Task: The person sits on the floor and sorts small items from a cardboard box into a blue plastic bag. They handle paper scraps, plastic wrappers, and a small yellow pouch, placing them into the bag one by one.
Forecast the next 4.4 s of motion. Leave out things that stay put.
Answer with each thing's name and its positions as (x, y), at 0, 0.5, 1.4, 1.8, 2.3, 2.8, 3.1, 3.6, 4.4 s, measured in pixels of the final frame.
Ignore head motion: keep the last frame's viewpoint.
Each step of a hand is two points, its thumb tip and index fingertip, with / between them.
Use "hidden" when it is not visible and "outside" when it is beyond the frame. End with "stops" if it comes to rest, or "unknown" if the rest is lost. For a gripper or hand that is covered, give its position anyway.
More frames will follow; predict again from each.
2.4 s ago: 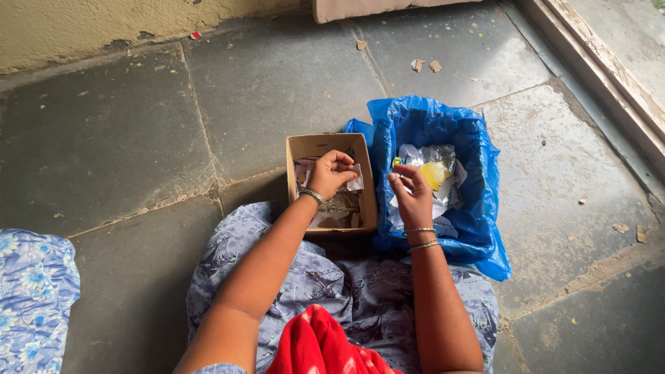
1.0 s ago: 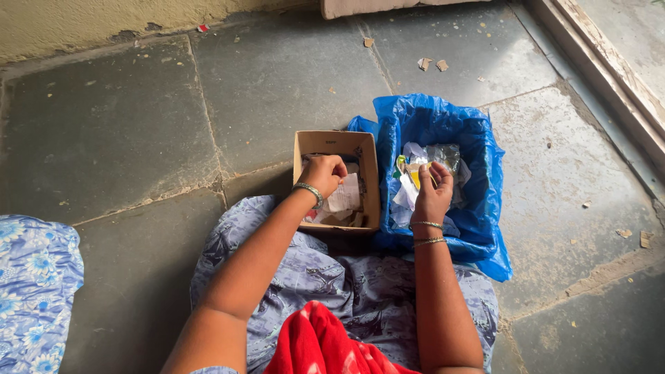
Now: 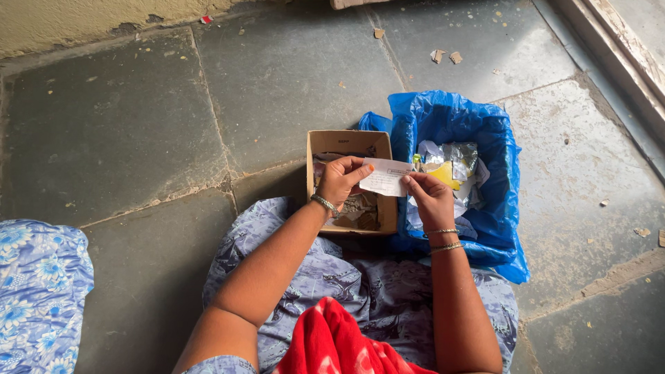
white printed paper slip: (386, 177) (444, 182) (442, 216) (442, 216) (442, 216) (442, 216) (442, 216) (442, 216) hidden
red and silver wrapper: hidden hidden hidden hidden (361, 173) (368, 177) (383, 183) (443, 178) (428, 222)
left hand: (370, 168)/(372, 166) (360, 191)/(357, 173) (346, 220)/(345, 213) (346, 221)/(344, 216) (360, 175)/(353, 161) (370, 172)/(363, 155) (378, 184)/(374, 161) (362, 171)/(355, 158) (340, 191)/(342, 187)
right hand: (407, 181)/(406, 175) (471, 174)/(488, 166) (453, 168)/(458, 165) (452, 168)/(456, 166) (449, 168)/(454, 165) (400, 190)/(421, 163) (388, 195)/(398, 170) (458, 174)/(479, 167) (443, 175)/(453, 171)

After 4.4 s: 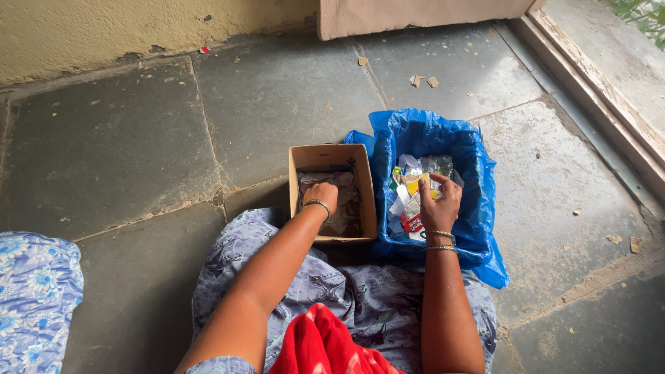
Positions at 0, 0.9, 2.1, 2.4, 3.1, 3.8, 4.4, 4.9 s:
small brown cardboard piece: hidden hidden hidden hidden hidden (361, 197) (417, 196) (417, 196)
left hand: (329, 200)/(331, 197) (355, 187)/(355, 165) (341, 232)/(343, 225) (337, 238)/(339, 233) (342, 202)/(347, 194) (357, 204)/(361, 188) (340, 221)/(343, 211) (341, 210)/(342, 204)
right hand: (422, 181)/(432, 178) (394, 190)/(402, 180) (405, 185)/(415, 181) (400, 185)/(409, 182) (415, 184)/(421, 185) (374, 202)/(384, 184) (428, 184)/(443, 179) (422, 183)/(435, 178)

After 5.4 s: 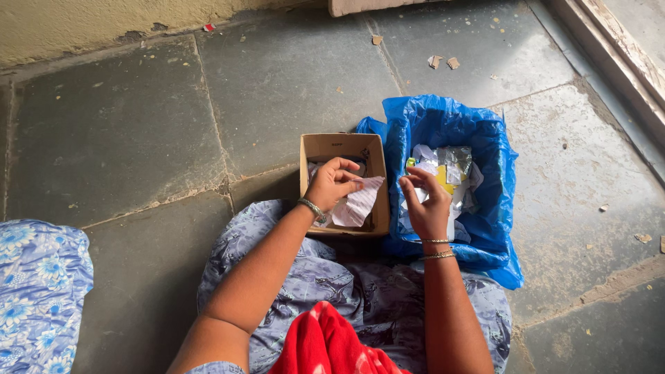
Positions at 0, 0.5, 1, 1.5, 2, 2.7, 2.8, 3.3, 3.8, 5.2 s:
torn lined paper piece: (362, 195) (388, 193) (392, 195) (427, 179) (427, 179) (427, 179) (427, 179) (427, 179) (427, 179) hidden
torn lined paper piece: (350, 211) (367, 209) (372, 199) (361, 180) (377, 178) (442, 198) stops
bubble wrap piece: hidden hidden hidden hidden hidden hidden hidden hidden (349, 184) (362, 208)
left hand: (360, 185)/(358, 169) (370, 202)/(373, 198) (371, 193)/(372, 190) (357, 173)/(358, 171) (360, 177)/(364, 171) (335, 222)/(332, 218) (339, 221)/(333, 217) (338, 208)/(339, 203) (351, 191)/(348, 184) (359, 211)/(377, 162)
right hand: (401, 180)/(408, 168) (403, 181)/(405, 179) (393, 186)/(390, 189) (463, 172)/(483, 166) (397, 189)/(389, 183) (496, 175)/(484, 177) (490, 174)/(481, 176) (487, 175)/(480, 178) (484, 175)/(476, 177) (378, 205)/(385, 194)

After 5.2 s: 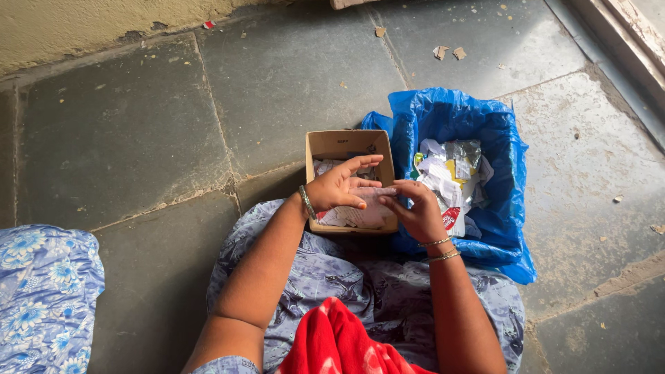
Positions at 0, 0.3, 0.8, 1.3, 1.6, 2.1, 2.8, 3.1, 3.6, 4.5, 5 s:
bubble wrap piece: (366, 205) (384, 186) (391, 173) (388, 170) (390, 174) (452, 155) (434, 164) stops
left hand: (363, 208)/(379, 158) (376, 194)/(381, 184) (380, 197)/(383, 189) (381, 191)/(382, 188) (379, 188)/(382, 184) (380, 197)/(374, 185) (355, 223)/(352, 214) (355, 214)/(355, 206) (352, 223)/(355, 211) (373, 185)/(366, 180) (366, 185)/(367, 175)
right hand: (382, 201)/(388, 189) (397, 187)/(397, 183) (390, 193)/(391, 189) (385, 198)/(387, 190) (384, 197)/(386, 190) (441, 172)/(445, 170) (435, 176)/(449, 169) (435, 178)/(448, 171) (430, 181)/(438, 175) (439, 172)/(447, 168) (431, 168)/(439, 158)

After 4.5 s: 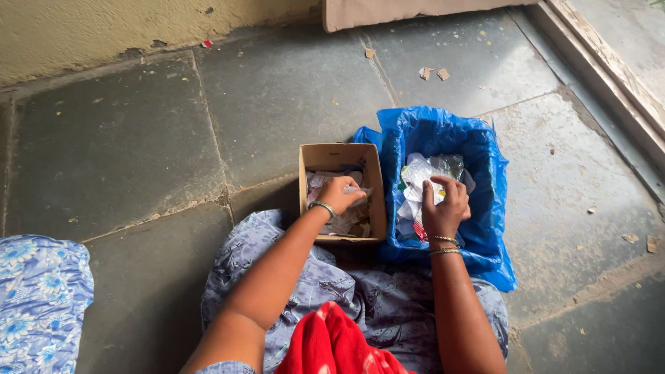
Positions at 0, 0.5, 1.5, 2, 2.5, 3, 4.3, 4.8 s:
translucent plastic scrap: (356, 193) (360, 193) (429, 176) hidden hidden hidden hidden hidden
clear plastic wrapper: hidden hidden (349, 196) (379, 194) (433, 192) (438, 185) (438, 185) hidden
small red and white wrapper: hidden hidden hidden hidden hidden hidden (372, 194) (433, 191)
left hand: (363, 195)/(356, 190) (356, 195)/(357, 185) (339, 184)/(338, 168) (358, 191)/(361, 168) (353, 191)/(353, 177) (329, 229)/(333, 221) (367, 198)/(372, 190) (338, 198)/(339, 189)
right hand: (426, 184)/(433, 180) (418, 179)/(425, 170) (452, 176)/(457, 170) (400, 192)/(407, 176) (435, 181)/(438, 180) (446, 181)/(457, 177) (381, 192)/(382, 191) (445, 185)/(455, 178)

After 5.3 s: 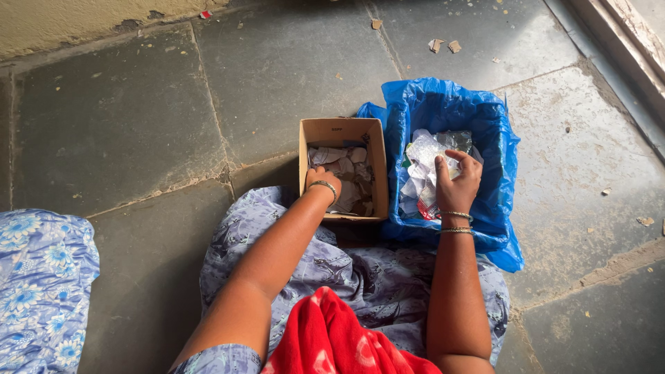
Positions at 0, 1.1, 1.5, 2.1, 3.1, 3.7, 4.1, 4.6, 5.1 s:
white rectangular paper slip: hidden hidden hidden hidden hidden hidden hidden (346, 190) (373, 150)
left hand: (328, 197)/(332, 188) (376, 181)/(379, 155) (353, 169)/(359, 157) (339, 203)/(341, 198) (374, 174)/(376, 156) (362, 162)/(368, 144) (338, 216)/(340, 201) (352, 176)/(352, 172) (351, 149)/(344, 141)
right hand: (438, 158)/(447, 154) (394, 172)/(393, 171) (442, 157)/(447, 150) (436, 163)/(447, 158) (386, 170)/(387, 173) (443, 155)/(453, 150) (438, 158)/(445, 156) (439, 156)/(444, 154) (408, 163)/(417, 153)

